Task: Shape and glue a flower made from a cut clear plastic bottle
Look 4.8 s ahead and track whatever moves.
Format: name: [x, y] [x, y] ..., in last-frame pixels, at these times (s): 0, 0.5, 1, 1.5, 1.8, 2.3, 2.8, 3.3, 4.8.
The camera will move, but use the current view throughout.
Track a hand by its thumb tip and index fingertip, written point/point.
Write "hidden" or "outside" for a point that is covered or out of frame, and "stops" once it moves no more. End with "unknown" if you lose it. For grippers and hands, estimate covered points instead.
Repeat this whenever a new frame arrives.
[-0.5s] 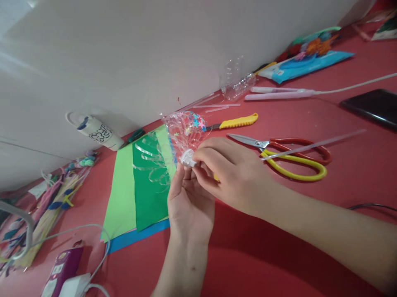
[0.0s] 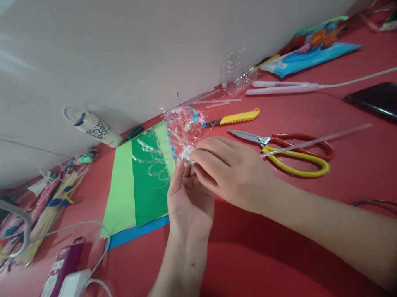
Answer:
clear plastic bottle flower: [179, 144] [180, 144] [181, 144] [181, 145] [181, 145] [181, 145] [182, 149] [188, 154] [188, 130]
small white LED light: [189, 154] [189, 154] [190, 154] [190, 155] [190, 156] [188, 158] [188, 160] [188, 156] [199, 147]
left hand: [182, 161]/[189, 154] [184, 160]/[189, 154] [186, 161]/[189, 158] [187, 160]/[191, 158] [186, 160]/[189, 158] [184, 157]/[190, 155] [184, 157]/[189, 156] [194, 165]/[179, 156] [185, 159]/[188, 149]
right hand: [200, 161]/[193, 164] [199, 160]/[193, 162] [200, 160]/[196, 165] [199, 161]/[193, 163] [199, 162]/[193, 166] [203, 164]/[197, 164] [200, 162]/[195, 160] [206, 159]/[205, 157] [204, 144]/[203, 143]

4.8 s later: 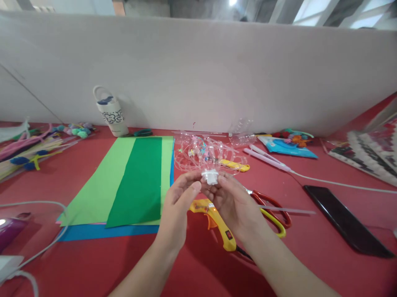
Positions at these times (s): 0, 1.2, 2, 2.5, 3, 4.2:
clear plastic bottle flower: [209, 162] [220, 157] [210, 169] [207, 172] [211, 170] [216, 171]
small white LED light: [212, 177] [230, 169] [224, 179] [220, 185] [222, 185] [227, 184]
left hand: [199, 181]/[202, 175] [211, 189]/[214, 185] [211, 189]/[221, 185] [209, 187]/[218, 185] [208, 188]/[223, 186] [214, 187]/[231, 185]
right hand: [217, 177]/[215, 176] [233, 175]/[235, 169] [226, 202]/[212, 192] [225, 195]/[233, 185] [227, 193]/[229, 189] [234, 187]/[233, 189]

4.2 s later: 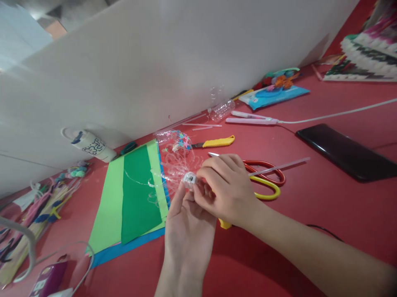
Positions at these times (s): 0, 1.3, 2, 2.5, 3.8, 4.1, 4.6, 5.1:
left hand: [186, 184]/[193, 179] [183, 184]/[192, 181] [181, 184]/[188, 184] [185, 182]/[191, 178] [187, 185]/[189, 183] [188, 186]/[191, 182] [195, 190]/[199, 186] [191, 183]/[195, 179]
right hand: [196, 180]/[199, 181] [194, 185]/[202, 185] [197, 183]/[200, 184] [199, 181]/[200, 181] [201, 185]/[196, 180] [203, 183]/[197, 179] [203, 180]/[199, 172] [200, 182]/[196, 176]

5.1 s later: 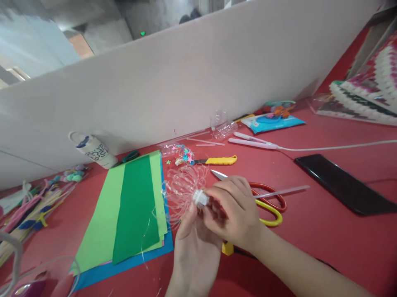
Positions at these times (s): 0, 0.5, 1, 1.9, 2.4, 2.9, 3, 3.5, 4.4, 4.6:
clear plastic bottle flower: [187, 189] [189, 186] [189, 187] [188, 187] [189, 186] [189, 186] [188, 186] [188, 186] [175, 187] [176, 188]
small white LED light: [202, 199] [203, 196] [203, 196] [202, 194] [202, 193] [202, 193] [201, 193] [201, 194] [188, 194] [187, 195]
left hand: [197, 202]/[202, 199] [198, 199]/[204, 194] [198, 200]/[205, 194] [197, 198]/[202, 193] [198, 198]/[203, 193] [198, 198]/[202, 194] [198, 198]/[203, 193] [197, 197]/[201, 193] [184, 196]/[189, 193] [184, 197]/[188, 194]
right hand: [207, 203]/[204, 197] [209, 201]/[206, 191] [208, 200]/[206, 196] [208, 200]/[204, 195] [210, 199]/[204, 195] [209, 199]/[204, 194] [208, 199]/[204, 194] [207, 197]/[203, 194] [194, 198]/[190, 194] [194, 199]/[189, 195]

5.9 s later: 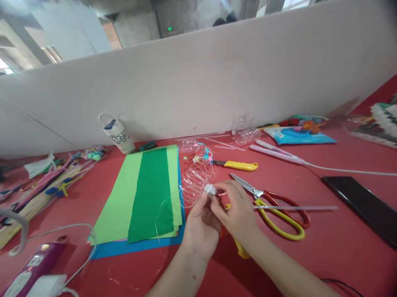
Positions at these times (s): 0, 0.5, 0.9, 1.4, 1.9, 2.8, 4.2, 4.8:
clear plastic bottle flower: [198, 181] [198, 181] [198, 181] [198, 181] [198, 181] [198, 179] [196, 156] [197, 155]
small white LED light: [212, 190] [210, 189] [210, 190] [210, 190] [211, 190] [210, 189] [206, 164] [205, 164]
left hand: [205, 193]/[210, 190] [205, 193]/[209, 188] [205, 194]/[209, 188] [205, 194]/[209, 189] [205, 194]/[210, 190] [205, 192]/[210, 189] [200, 169]/[205, 164] [201, 168]/[205, 165]
right hand: [216, 196]/[213, 191] [216, 196]/[211, 189] [216, 196]/[211, 188] [216, 196]/[212, 190] [216, 196]/[212, 191] [217, 194]/[213, 189] [211, 170]/[207, 164] [211, 170]/[207, 165]

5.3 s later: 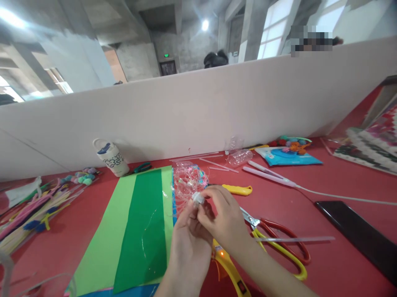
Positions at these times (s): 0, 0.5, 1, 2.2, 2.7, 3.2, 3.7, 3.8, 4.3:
clear plastic bottle flower: [190, 186] [190, 187] [190, 187] [188, 188] [188, 187] [196, 188] [199, 195] [202, 199] [194, 241]
small white LED light: [199, 198] [199, 198] [199, 198] [198, 198] [198, 197] [209, 200] [219, 204] [221, 206] [210, 244]
left hand: [195, 203]/[199, 199] [194, 202]/[199, 200] [195, 202]/[198, 200] [194, 201]/[198, 200] [193, 201]/[198, 198] [204, 223]/[215, 221] [203, 240]/[200, 270] [199, 242]/[190, 241] [202, 267]/[214, 241]
right hand: [206, 205]/[201, 201] [204, 204]/[201, 200] [205, 204]/[201, 200] [204, 204]/[200, 201] [203, 204]/[200, 198] [216, 208]/[212, 202] [225, 208]/[225, 206] [226, 211]/[227, 208] [221, 250]/[212, 252]

